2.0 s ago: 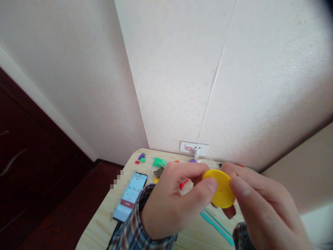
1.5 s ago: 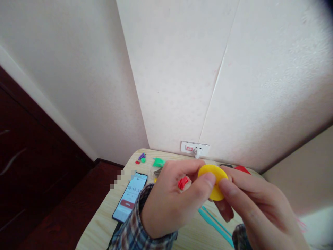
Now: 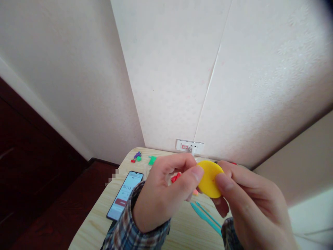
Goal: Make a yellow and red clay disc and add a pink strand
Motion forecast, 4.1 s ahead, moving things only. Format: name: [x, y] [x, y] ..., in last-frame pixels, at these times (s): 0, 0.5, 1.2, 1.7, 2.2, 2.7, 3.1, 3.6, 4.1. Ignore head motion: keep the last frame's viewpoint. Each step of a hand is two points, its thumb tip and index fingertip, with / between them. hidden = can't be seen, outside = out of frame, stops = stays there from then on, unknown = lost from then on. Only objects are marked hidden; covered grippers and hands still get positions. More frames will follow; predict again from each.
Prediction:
yellow clay disc: [210, 179] [207, 183] [207, 189] [207, 192] [211, 190] [214, 190] [216, 190] [206, 189] [216, 190]
left hand: [205, 166]/[193, 190] [202, 163]/[193, 191] [206, 168]/[197, 187] [208, 171]/[196, 191] [210, 172]/[202, 193] [215, 176]/[204, 193] [218, 187]/[206, 196] [207, 173]/[193, 191] [223, 185]/[192, 199]
right hand: [212, 171]/[213, 207] [207, 175]/[208, 206] [207, 177]/[213, 214] [206, 177]/[212, 214] [215, 177]/[218, 212] [213, 172]/[214, 207] [218, 172]/[219, 208] [210, 193]/[199, 181] [219, 184]/[209, 193]

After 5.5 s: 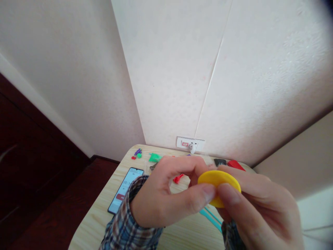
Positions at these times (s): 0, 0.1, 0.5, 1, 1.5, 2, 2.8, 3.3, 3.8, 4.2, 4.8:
yellow clay disc: [219, 187] [219, 187] [215, 181] [213, 178] [209, 179] [210, 183] [214, 179] [213, 179] [212, 182] [212, 186] [212, 189]
left hand: [232, 191]/[201, 201] [231, 189]/[202, 199] [229, 186]/[204, 191] [231, 197]/[208, 194] [227, 184]/[201, 190] [218, 182]/[200, 188] [233, 182]/[205, 204] [220, 174]/[207, 200] [218, 172]/[201, 197] [215, 174]/[202, 194] [217, 177]/[200, 196]
right hand: [216, 193]/[205, 179] [219, 190]/[206, 182] [215, 182]/[207, 190] [215, 186]/[203, 182] [232, 170]/[217, 172] [219, 186]/[209, 174] [223, 185]/[207, 192] [214, 184]/[203, 181] [216, 175]/[212, 201] [216, 175]/[216, 208] [212, 180]/[207, 206]

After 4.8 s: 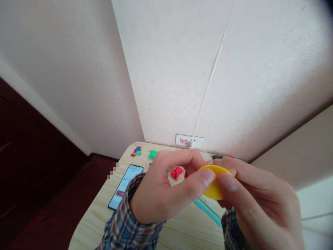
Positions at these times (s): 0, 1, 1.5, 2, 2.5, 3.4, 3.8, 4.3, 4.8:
yellow clay disc: [215, 182] [218, 191] [213, 177] [216, 171] [220, 172] [212, 171] [210, 168] [214, 170] [210, 170]
left hand: [221, 170]/[203, 189] [227, 182]/[198, 199] [224, 175]/[199, 195] [226, 185]/[202, 198] [232, 180]/[203, 200] [195, 143]/[193, 177] [201, 152]/[193, 172] [209, 160]/[199, 187] [216, 170]/[202, 189]
right hand: [215, 173]/[210, 199] [215, 177]/[220, 215] [219, 183]/[208, 171] unknown

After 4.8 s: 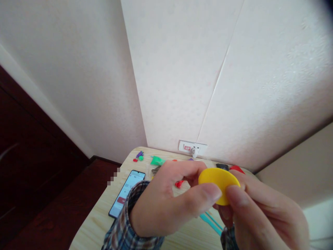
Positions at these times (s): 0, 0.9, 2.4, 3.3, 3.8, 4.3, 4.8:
yellow clay disc: [219, 185] [219, 193] [222, 196] [218, 194] [218, 191] [221, 190] [224, 185]
left hand: [225, 186]/[210, 204] [241, 192]/[221, 222] [232, 191]/[212, 215] [214, 180]/[197, 207] [214, 181]/[198, 207] [213, 181]/[203, 204] [217, 179]/[207, 201]
right hand: [225, 188]/[215, 217] [226, 193]/[213, 207] [230, 189]/[221, 218] [219, 200]/[206, 189] [215, 200]/[203, 188] [216, 201]/[205, 193] [217, 201]/[208, 195]

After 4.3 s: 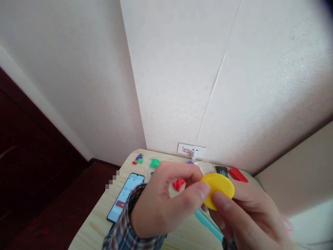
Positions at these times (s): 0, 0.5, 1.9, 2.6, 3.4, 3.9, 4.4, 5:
yellow clay disc: [217, 191] [220, 185] [221, 188] [218, 199] [219, 208] [225, 214] [217, 195] [214, 198]
left hand: [209, 181]/[200, 205] [213, 179]/[204, 201] [228, 186]/[201, 214] [219, 182]/[195, 209] [220, 185]/[195, 208] [235, 198]/[201, 221] [214, 180]/[196, 204] [208, 175]/[190, 203]
right hand: [213, 202]/[202, 194] [214, 201]/[205, 196] [223, 192]/[216, 217] [220, 194]/[206, 207] [219, 191]/[212, 214] unknown

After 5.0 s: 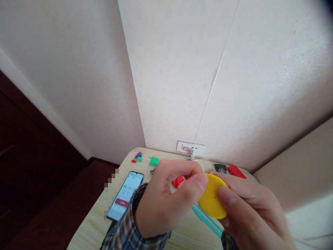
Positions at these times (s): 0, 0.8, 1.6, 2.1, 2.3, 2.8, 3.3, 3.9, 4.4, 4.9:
yellow clay disc: [213, 197] [209, 176] [213, 178] [212, 180] [213, 183] [208, 186] [207, 191] [205, 191] [208, 186] [213, 194]
left hand: [207, 174]/[189, 202] [202, 167]/[194, 192] [204, 172]/[196, 208] [200, 166]/[194, 198] [198, 166]/[191, 197] [195, 164]/[188, 194] [197, 163]/[190, 193] [198, 164]/[188, 195] [201, 164]/[186, 196] [205, 171]/[187, 203]
right hand: [216, 188]/[207, 217] [210, 187]/[218, 225] [227, 182]/[224, 228] [224, 185]/[232, 233] [221, 186]/[234, 232] [229, 196]/[233, 244] [219, 191]/[234, 239] [221, 197]/[235, 242] [216, 192]/[234, 246] [223, 186]/[242, 238]

